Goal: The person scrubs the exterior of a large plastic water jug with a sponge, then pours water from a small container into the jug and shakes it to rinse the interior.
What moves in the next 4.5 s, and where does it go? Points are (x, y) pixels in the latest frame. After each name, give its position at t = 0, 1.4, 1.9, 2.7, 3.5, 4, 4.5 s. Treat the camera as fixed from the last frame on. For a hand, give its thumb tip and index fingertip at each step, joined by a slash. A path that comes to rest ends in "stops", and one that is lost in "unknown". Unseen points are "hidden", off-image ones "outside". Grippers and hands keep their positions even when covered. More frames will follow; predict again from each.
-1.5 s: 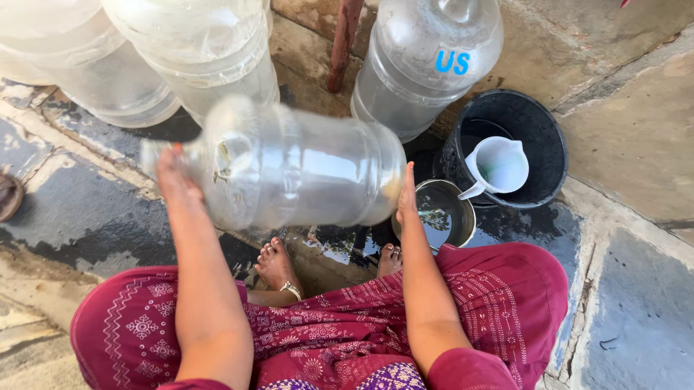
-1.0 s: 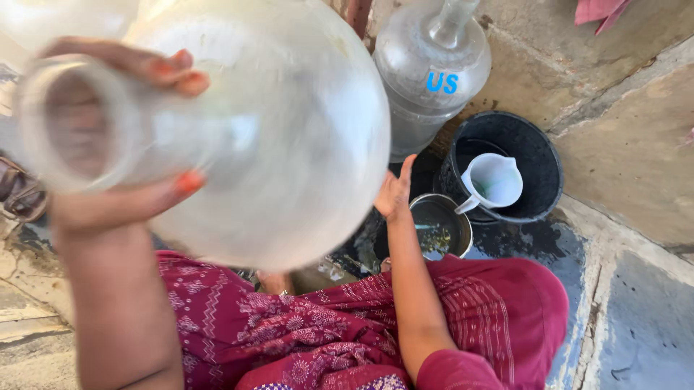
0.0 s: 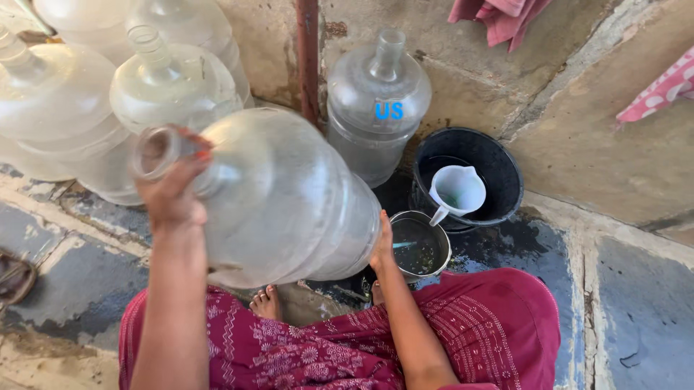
large clear plastic water jug: (280, 197) (227, 143) (239, 186) (255, 161) (324, 104) (342, 189) (357, 104)
left hand: (198, 183)/(171, 146) (88, 166)/(54, 136) (140, 141)/(96, 108) (104, 163)/(40, 123) (79, 152)/(96, 124) (192, 156)/(192, 171) (124, 127)/(127, 132)
right hand: (386, 202)/(371, 196) (481, 160)/(420, 145) (429, 185)/(415, 170) (432, 186)/(423, 171) (516, 191)/(611, 106) (468, 152)/(477, 171) (544, 148)/(530, 128)

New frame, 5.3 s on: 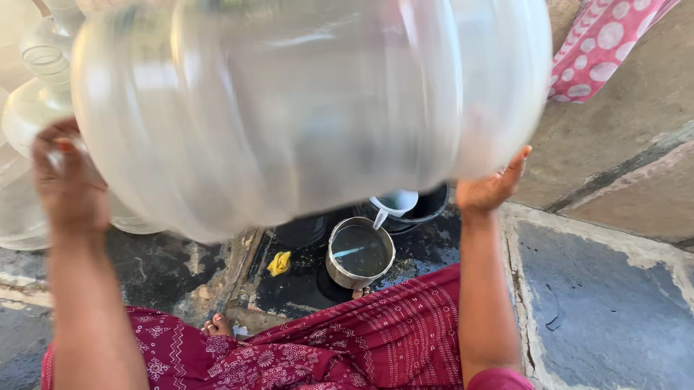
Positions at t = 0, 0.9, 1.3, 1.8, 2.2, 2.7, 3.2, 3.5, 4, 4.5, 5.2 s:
large clear plastic water jug: (309, 103) (289, 141) (289, 133) (293, 169) (342, 132) (307, 224) (333, 161) (295, 134) (304, 125) (318, 134) (342, 127)
left hand: (74, 153)/(66, 144) (96, 163)/(89, 155) (34, 170)/(54, 154) (127, 155)/(119, 159) (70, 163)/(76, 171) (155, 183)/(147, 198) (19, 172)/(61, 148) (73, 144)/(112, 160) (100, 157)/(95, 148) (108, 162)/(132, 172) (82, 161)/(85, 156)
right hand: (503, 153)/(488, 125) (458, 161)/(450, 146) (471, 156)/(448, 138) (417, 148)/(412, 148) (479, 152)/(464, 143) (401, 172)/(411, 190) (461, 162)/(452, 141) (471, 151)/(452, 134) (481, 169)/(477, 136) (492, 156)/(470, 135) (500, 155)/(481, 123)

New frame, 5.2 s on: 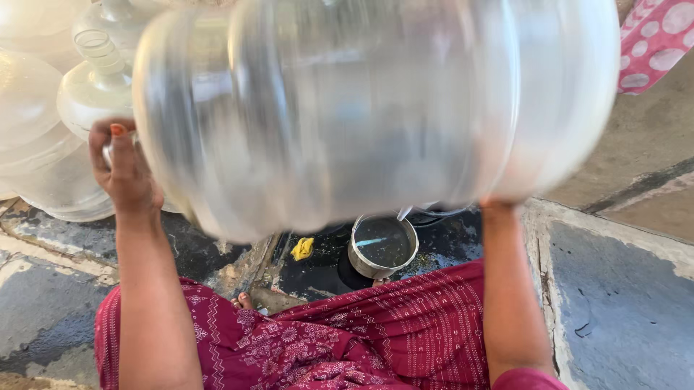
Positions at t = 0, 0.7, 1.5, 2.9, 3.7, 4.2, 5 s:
large clear plastic water jug: (363, 108) (325, 168) (315, 181) (312, 128) (329, 211) (360, 136) (331, 113)
left hand: (115, 131)/(118, 126) (170, 142)/(169, 156) (145, 143)/(160, 174) (110, 133)/(103, 115) (194, 172)/(180, 198) (108, 140)/(117, 149) (138, 139)/(132, 130)
right hand: (526, 144)/(508, 111) (443, 149)/(440, 156) (439, 151)/(429, 162) (474, 146)/(472, 128) (428, 163)/(433, 180) (507, 142)/(486, 118) (505, 150)/(500, 123)

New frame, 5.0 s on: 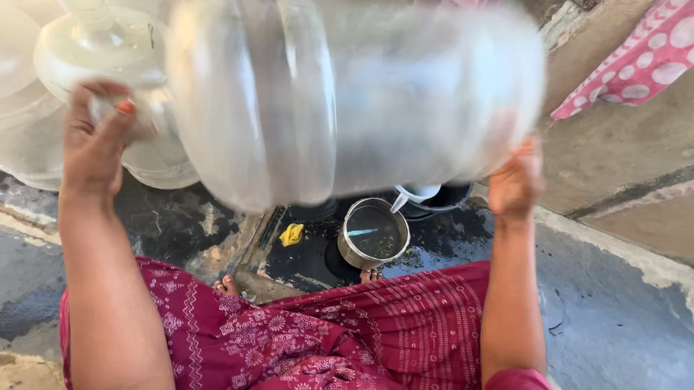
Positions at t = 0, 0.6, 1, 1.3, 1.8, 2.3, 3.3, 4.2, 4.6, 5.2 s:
large clear plastic water jug: (347, 97) (334, 163) (323, 111) (330, 114) (262, 161) (267, 203) (324, 81) (342, 94) (301, 169) (303, 98)
left hand: (133, 105)/(126, 94) (150, 99)/(171, 128) (114, 102)/(105, 94) (62, 101)/(73, 114) (86, 88)/(29, 57) (336, 189)/(328, 141) (181, 152)/(112, 71) (263, 167)/(186, 9) (209, 111)/(183, 125) (178, 89)/(138, 42)
right hand: (521, 154)/(518, 126) (471, 145)/(461, 142) (492, 153)/(487, 136) (509, 162)/(482, 142) (420, 165)/(389, 171) (341, 202)/(348, 151) (509, 120)/(494, 108) (483, 125)/(458, 124) (449, 163)/(439, 185) (541, 139)/(512, 155)

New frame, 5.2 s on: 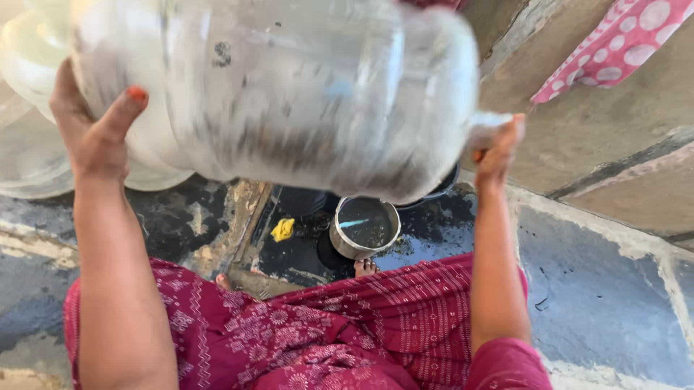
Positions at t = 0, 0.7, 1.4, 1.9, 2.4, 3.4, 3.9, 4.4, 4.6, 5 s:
large clear plastic water jug: (282, 92) (266, 110) (296, 164) (279, 68) (276, 155) (260, 155) (250, 160) (288, 93) (263, 82) (281, 108)
left hand: (149, 91)/(103, 44) (140, 87)/(124, 72) (200, 119)/(173, 135) (110, 149)/(66, 76) (173, 114)/(147, 117) (149, 103)/(130, 116) (145, 112)/(121, 127) (139, 178)/(6, 110) (137, 108)/(65, 69) (147, 96)/(124, 77)
right hand: (523, 118)/(496, 136) (477, 125)/(466, 124) (450, 131)/(441, 168) (521, 94)/(499, 87) (432, 134)/(417, 158) (445, 130)/(418, 147) (420, 134)/(408, 163) (519, 99)/(499, 86) (473, 121)/(461, 109) (469, 109)/(456, 114)

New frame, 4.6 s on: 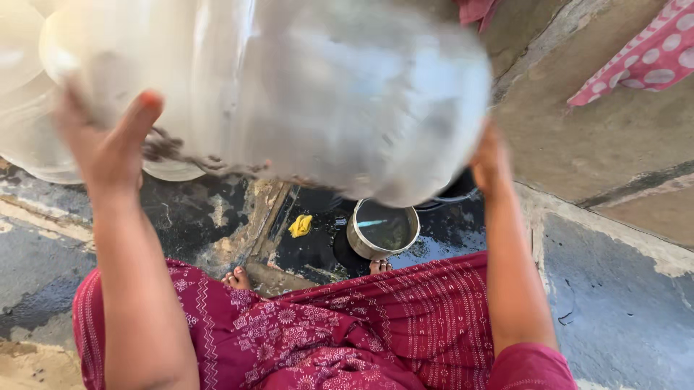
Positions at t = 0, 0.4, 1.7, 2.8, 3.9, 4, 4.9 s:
large clear plastic water jug: (276, 92) (292, 118) (304, 48) (274, 102) (304, 176) (305, 162) (299, 183)
left hand: (153, 115)/(85, 75) (163, 103)/(142, 84) (176, 126)/outside (161, 81)/(135, 58) (212, 130)/(188, 138) (201, 125)/(179, 120) (213, 128)/(184, 132)
right hand: (485, 136)/(473, 123) (481, 124)/(467, 128) (564, 82)/(521, 82) (485, 128)/(455, 146) (446, 152)/(436, 177) (450, 145)/(447, 151) (438, 167)/(431, 184)

